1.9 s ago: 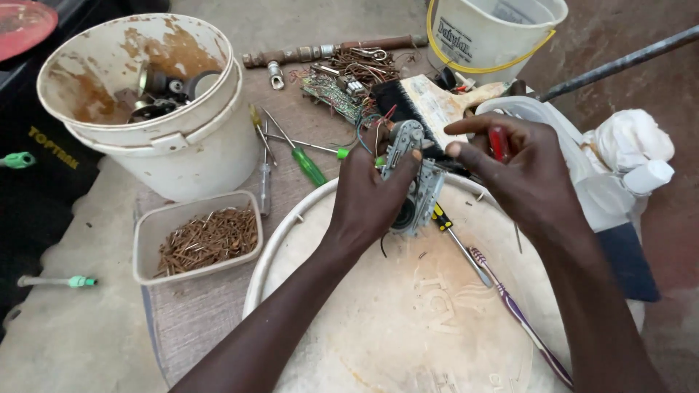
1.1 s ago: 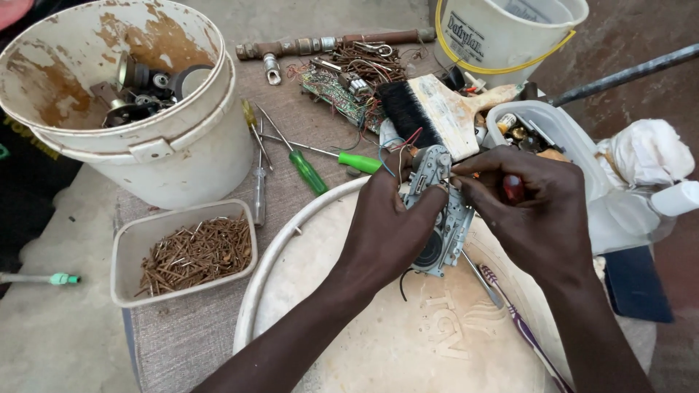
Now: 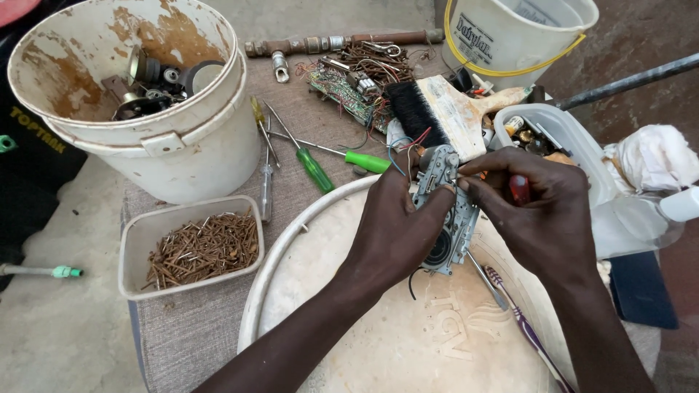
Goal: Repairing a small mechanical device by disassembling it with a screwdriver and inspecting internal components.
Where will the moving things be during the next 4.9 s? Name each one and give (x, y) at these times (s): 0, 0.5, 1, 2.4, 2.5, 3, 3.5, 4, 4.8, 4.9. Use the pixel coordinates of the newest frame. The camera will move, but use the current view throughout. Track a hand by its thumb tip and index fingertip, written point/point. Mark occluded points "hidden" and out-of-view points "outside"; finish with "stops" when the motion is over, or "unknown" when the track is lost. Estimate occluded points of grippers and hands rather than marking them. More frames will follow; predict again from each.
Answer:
red-handled screwdriver: (520, 194) (518, 196) (516, 199) (522, 202) (523, 202) (522, 203) (528, 202) (536, 201) (529, 211) (530, 211)
left hand: (448, 185)/(446, 171) (446, 178)/(442, 174) (445, 181)/(443, 171) (447, 191)/(451, 173) (452, 186)/(453, 172) (449, 191)/(445, 189) (468, 189)/(455, 163) (468, 187)/(459, 165) (456, 182)/(436, 160) (456, 184)/(437, 164)
right hand: (465, 178)/(463, 174) (469, 181)/(465, 177) (471, 184)/(463, 182) (480, 184)/(467, 178) (479, 186)/(465, 177) (476, 186)/(466, 179) (477, 187)/(472, 182) (479, 184)/(470, 175) (478, 196)/(474, 197) (478, 195)/(475, 198)

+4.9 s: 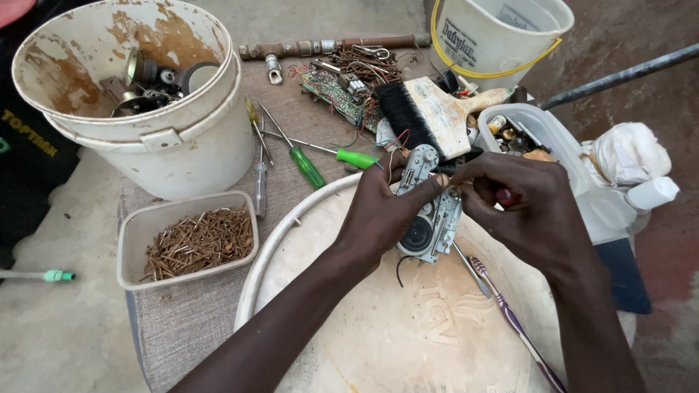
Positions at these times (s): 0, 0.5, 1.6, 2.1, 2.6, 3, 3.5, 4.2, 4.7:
red-handled screwdriver: (507, 201) (512, 197) (515, 189) (509, 189) (498, 190) (490, 189) stops
left hand: (439, 177)/(422, 160) (439, 175)/(428, 159) (455, 181)/(445, 165) (453, 179)/(442, 172) (450, 180)/(448, 176) (449, 183)/(448, 177) (446, 183)/(445, 182) (434, 181)/(427, 162) (428, 177)/(435, 162)
right hand: (460, 187)/(456, 190) (463, 184)/(459, 184) (459, 174)/(455, 168) (452, 176)/(455, 165) (445, 177)/(449, 165) (441, 178)/(442, 167) (442, 178)/(441, 170) (455, 180)/(444, 172) (451, 183)/(443, 173)

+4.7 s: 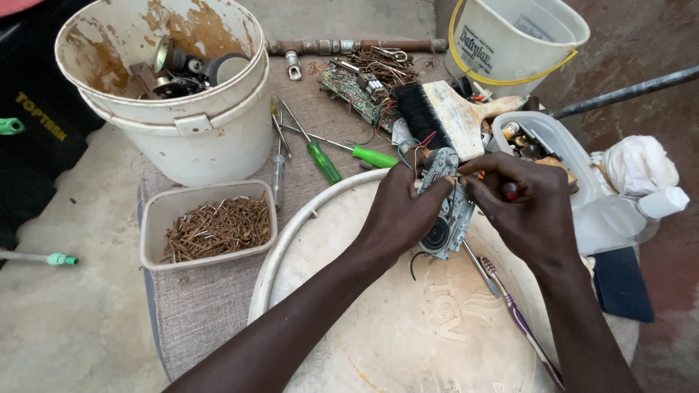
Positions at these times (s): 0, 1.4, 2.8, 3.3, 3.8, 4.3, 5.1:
red-handled screwdriver: (510, 194) (513, 195) (513, 200) (514, 198) (513, 200) (514, 200) (524, 199)
left hand: (448, 175)/(455, 162) (450, 174)/(453, 156) (448, 169)/(454, 168) (450, 180)/(456, 163) (452, 172)/(455, 164) (455, 171)/(449, 162) (442, 168)/(438, 180)
right hand: (469, 183)/(461, 173) (475, 181)/(466, 177) (476, 185)/(471, 177) (477, 182)/(471, 174) (476, 185)/(468, 178) (471, 182)/(468, 177) (485, 184)/(481, 178)

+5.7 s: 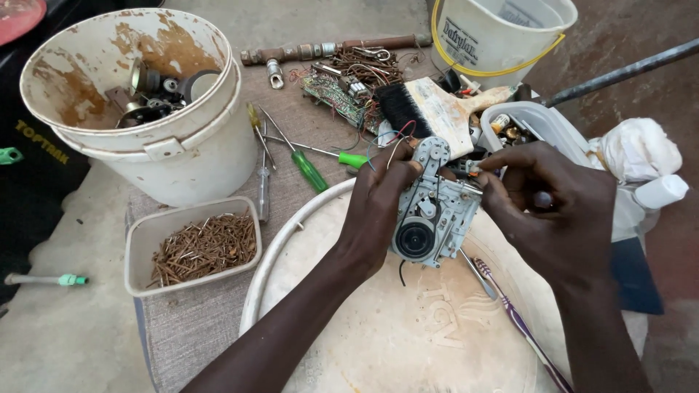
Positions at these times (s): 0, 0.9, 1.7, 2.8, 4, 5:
red-handled screwdriver: (541, 202) (547, 212) (535, 221) (509, 216) (620, 174) (570, 186)
left hand: (418, 166)/(438, 166) (424, 169)/(448, 160) (426, 173)/(446, 148) (436, 180)/(447, 171) (429, 181)/(429, 186) (421, 172)/(422, 159)
right hand: (490, 174)/(487, 170) (491, 181)/(488, 173) (479, 186)/(475, 179) (464, 193)/(457, 183) (590, 176)/(563, 157) outside/(636, 182)

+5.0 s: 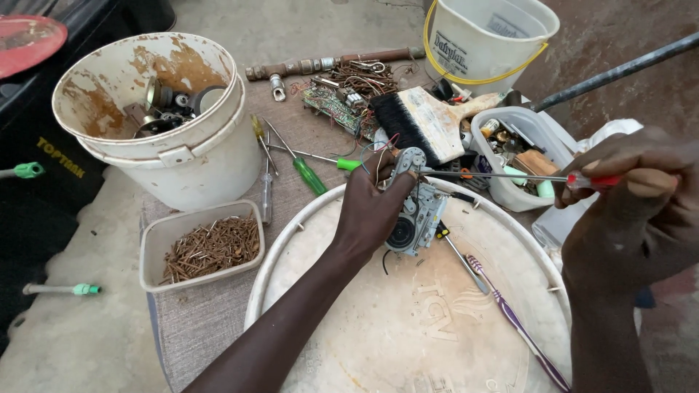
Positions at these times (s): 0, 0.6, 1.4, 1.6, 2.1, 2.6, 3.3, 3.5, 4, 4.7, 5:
red-handled screwdriver: (541, 178) (527, 186) (502, 199) (498, 195) (496, 185) (487, 186) (502, 180) (490, 187) (498, 181) (497, 185) (490, 180)
left hand: (412, 172)/(413, 161) (409, 170)/(407, 150) (411, 193)/(405, 189) (411, 195)/(406, 189) (410, 195)/(398, 193) (410, 197)/(403, 184) (410, 196)/(397, 199) (409, 194)/(403, 181) (407, 193)/(400, 170) (406, 192)/(396, 166) (405, 193)/(396, 162)
right hand: (657, 179)/(602, 173) (510, 184)/(550, 168) (501, 204)/(524, 194) (496, 191)/(545, 195) (504, 183)/(538, 181) (497, 190)/(519, 179) (483, 177)/(523, 174) (495, 199)/(510, 170) (515, 194)/(530, 166) (529, 200)/(526, 176) (501, 166)/(549, 188)

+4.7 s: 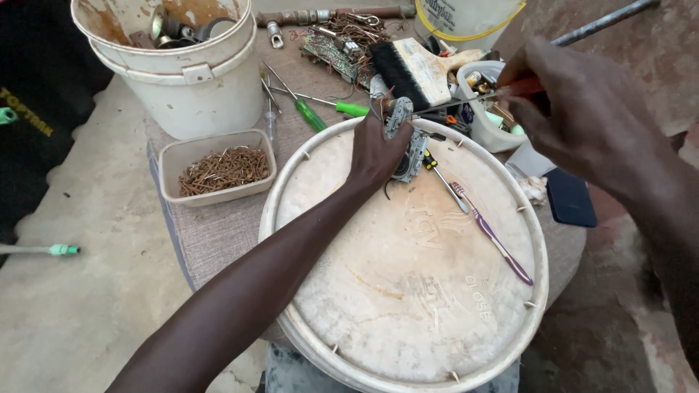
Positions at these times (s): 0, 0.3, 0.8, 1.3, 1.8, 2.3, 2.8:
red-handled screwdriver: (487, 95) (479, 98) (473, 96) (478, 100) (486, 103) (470, 103) (478, 113)
left hand: (404, 122)/(394, 102) (403, 123)/(394, 98) (403, 125)/(396, 116) (403, 126)/(394, 101) (405, 126)/(393, 103) (405, 126)/(396, 109) (407, 123)/(389, 100)
right hand: (512, 106)/(510, 84) (490, 82)/(527, 102) (486, 84)/(517, 92) (493, 99)/(509, 90) (500, 82)/(536, 113) (477, 100)/(519, 103) (485, 98)/(544, 137)

